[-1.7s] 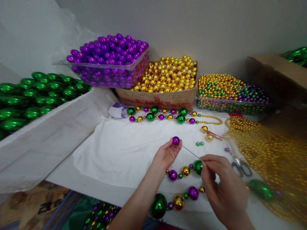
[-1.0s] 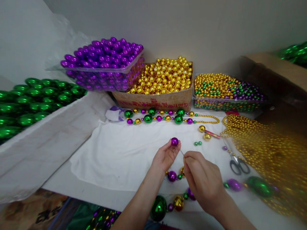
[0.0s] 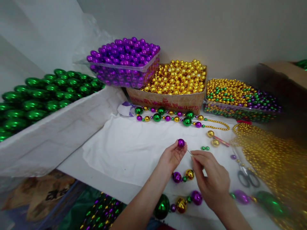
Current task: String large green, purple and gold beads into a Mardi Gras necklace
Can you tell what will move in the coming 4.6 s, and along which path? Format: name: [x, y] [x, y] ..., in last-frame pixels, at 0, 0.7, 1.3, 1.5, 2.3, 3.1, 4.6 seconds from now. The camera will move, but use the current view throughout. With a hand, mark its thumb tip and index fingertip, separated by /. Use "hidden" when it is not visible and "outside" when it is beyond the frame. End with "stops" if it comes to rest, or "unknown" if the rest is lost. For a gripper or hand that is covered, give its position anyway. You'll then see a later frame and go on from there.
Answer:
long beading needle: [189, 152] [191, 151] [191, 151] [191, 152] [175, 132] [182, 139] [202, 136]
large purple bead: [181, 143] [182, 145] [182, 145] [183, 146] [191, 145] [195, 147] [211, 153]
left hand: [178, 142]/[179, 142] [179, 143]/[180, 143] [179, 143]/[180, 143] [180, 144]/[181, 143] [185, 137]/[190, 135] [193, 141]/[200, 140] [217, 147]/[213, 149]
right hand: [195, 162]/[191, 161] [199, 159]/[195, 156] [198, 161]/[193, 157] [194, 163]/[189, 158] [200, 152]/[195, 141] [205, 145]/[202, 146] [222, 147]/[221, 146]

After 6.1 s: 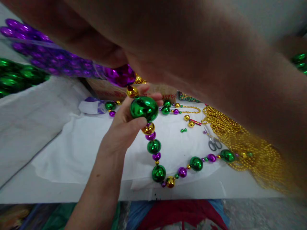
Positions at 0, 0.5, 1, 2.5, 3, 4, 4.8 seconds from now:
green, purple and gold bead necklace: [159, 173] [158, 163] [153, 162] [168, 159] [167, 163] stops
long beading needle: hidden [135, 22] [147, 131] [181, 125] [180, 129] [195, 132] [188, 136]
large purple bead: [120, 75] [162, 103] [163, 145] [186, 151] stops
small green bead: hidden hidden hidden [182, 130] [182, 130] [177, 131] [169, 138]
left hand: [148, 120]/[148, 97] [148, 139]/[143, 138] [143, 146]/[141, 140] [179, 129]/[180, 129] [180, 147]/[180, 147] [178, 133]/[177, 131] [172, 139]/[170, 137]

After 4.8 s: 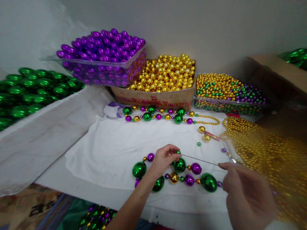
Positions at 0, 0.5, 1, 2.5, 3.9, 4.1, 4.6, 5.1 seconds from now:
long beading needle: [200, 160] [201, 161] [193, 156] [224, 142] [204, 153] stops
small green bead: [178, 153] [178, 152] [176, 149] [212, 167] stops
large gold bead: [207, 137] [207, 137] [207, 137] [207, 135] [185, 139] [184, 139] [185, 140] [187, 141]
left hand: [181, 155]/[179, 152] [181, 156]/[179, 152] [179, 151]/[174, 145] [211, 137]/[210, 133] [182, 136]/[184, 137] [181, 136]/[183, 137] [181, 136]/[184, 137] [184, 137]/[187, 138]
right hand: [228, 171]/[230, 170] [230, 174]/[232, 172] [214, 170]/[213, 167] [246, 152]/[242, 154] [219, 172]/[215, 168] [220, 173]/[215, 168] [220, 172]/[215, 168] [210, 166]/[208, 162]

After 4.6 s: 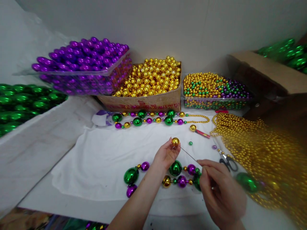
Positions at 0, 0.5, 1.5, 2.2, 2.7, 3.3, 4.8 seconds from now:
long beading needle: [189, 155] [188, 154] [190, 126] [192, 137] [217, 140] [224, 145] [220, 118]
small green bead: [197, 171] [197, 171] [197, 171] [201, 160] hidden hidden [197, 167]
large gold bead: [175, 142] [178, 143] [193, 150] [197, 155] [207, 161] [207, 164] [204, 165]
left hand: [171, 139]/[173, 140] [174, 139]/[176, 140] [196, 139]/[197, 138] [194, 136]/[196, 136] [213, 149]/[218, 148] [218, 167]/[219, 169] [161, 156]/[162, 153]
right hand: [203, 173]/[198, 169] [195, 168]/[191, 164] [197, 151]/[194, 144] [206, 146]/[205, 147] [234, 150]/[233, 150] [250, 154]/[248, 152] [243, 150]/[244, 150]

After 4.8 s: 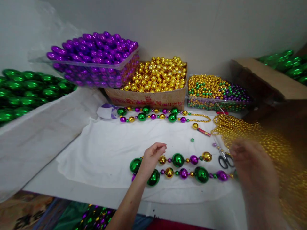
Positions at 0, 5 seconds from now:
left hand: [167, 148]/[167, 146] [145, 162]/[144, 155]

